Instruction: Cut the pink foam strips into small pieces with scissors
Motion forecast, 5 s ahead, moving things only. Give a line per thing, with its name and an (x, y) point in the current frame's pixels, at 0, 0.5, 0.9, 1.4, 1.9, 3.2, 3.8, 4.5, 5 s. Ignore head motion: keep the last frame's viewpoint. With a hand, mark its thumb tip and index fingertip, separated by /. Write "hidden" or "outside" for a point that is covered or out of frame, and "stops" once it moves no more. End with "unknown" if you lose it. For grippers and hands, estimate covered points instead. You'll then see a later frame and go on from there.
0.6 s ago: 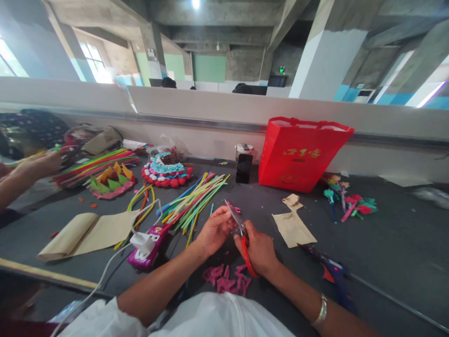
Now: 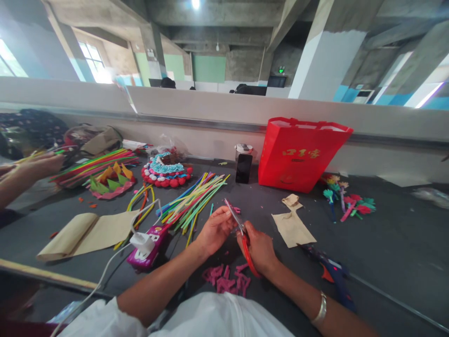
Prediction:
red-handled scissors: (243, 233) (251, 227) (254, 225) (255, 224) (254, 224) (256, 221) (255, 225) stops
small pink strip: hidden hidden hidden hidden hidden hidden (234, 217) (241, 225) (243, 224)
left hand: (231, 214)/(230, 215) (230, 211)/(228, 217) (235, 214)/(233, 218) (231, 211)/(231, 211) (241, 265)/(238, 261) (248, 268)/(248, 258) (237, 222)/(236, 224) (240, 226)/(239, 228) (246, 226)/(246, 229)
right hand: (241, 233)/(243, 235) (245, 225)/(246, 229) (246, 222)/(247, 227) stops

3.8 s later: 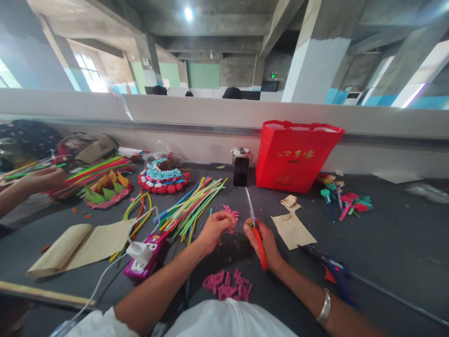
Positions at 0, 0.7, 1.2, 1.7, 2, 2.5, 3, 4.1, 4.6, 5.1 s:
red-handled scissors: (255, 228) (256, 229) (257, 229) (247, 233) stops
small pink strip: (234, 221) (241, 229) (243, 228) (234, 214) (231, 211) stops
left hand: (237, 226)/(236, 228) (239, 230)/(239, 232) (245, 230)/(246, 232) (231, 213)/(231, 213) stops

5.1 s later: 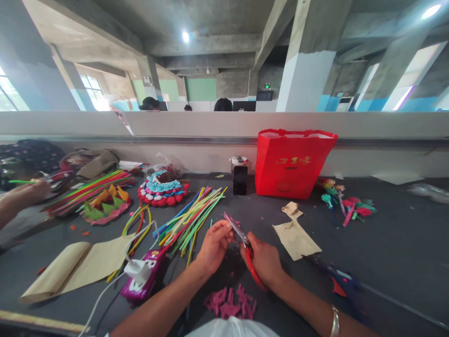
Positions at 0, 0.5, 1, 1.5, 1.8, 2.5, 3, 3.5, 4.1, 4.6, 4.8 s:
red-handled scissors: (246, 245) (259, 237) (259, 239) (259, 238) (254, 239) (246, 246) stops
small pink strip: (229, 220) (236, 227) (245, 243) (247, 242) (240, 233) (229, 222) stops
left hand: (231, 225)/(231, 229) (239, 232)/(237, 236) (244, 244)/(242, 247) (246, 246)/(246, 249) (241, 238)/(240, 239) (232, 228)/(230, 230) stops
right hand: (244, 245)/(247, 246) (248, 235)/(246, 235) (247, 239)/(246, 242) (250, 236)/(248, 240) (246, 239)/(247, 238) (245, 250)/(245, 241) (247, 246)/(247, 247) stops

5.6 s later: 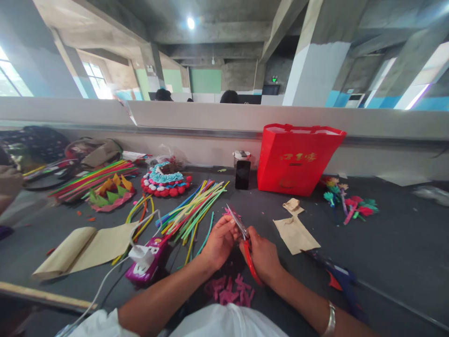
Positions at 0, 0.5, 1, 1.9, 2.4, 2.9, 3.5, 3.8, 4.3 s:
red-handled scissors: (246, 239) (246, 238) (247, 238) (261, 232) (259, 231) (265, 228) (246, 237) stops
small pink strip: (234, 217) (235, 220) (235, 221) (246, 232) (245, 232) (237, 218) (230, 213) stops
left hand: (235, 222)/(234, 223) (236, 223)/(236, 224) (237, 224)/(237, 226) (245, 237)/(246, 238) (248, 235)/(247, 238) (239, 224)/(237, 226) (234, 220)/(232, 222) stops
right hand: (245, 241)/(247, 240) (246, 242)/(247, 239) (246, 243)/(246, 239) (250, 230)/(246, 232) (249, 228)/(247, 235) (254, 225)/(253, 230) (244, 242)/(245, 233) stops

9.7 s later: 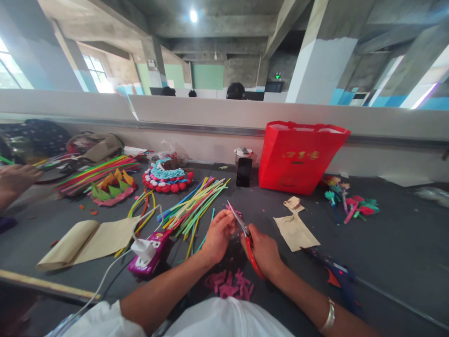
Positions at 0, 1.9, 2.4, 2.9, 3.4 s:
red-handled scissors: (247, 234) (248, 231) (251, 232) (252, 233) (249, 250)
left hand: (234, 215)/(233, 221) (259, 238)/(264, 246) (245, 239)/(259, 229) (207, 270)/(215, 272) (245, 236)/(251, 235)
right hand: (245, 234)/(247, 237) (250, 235)/(249, 233) (250, 232)/(252, 230) (256, 239)/(255, 234) (262, 269)/(253, 248)

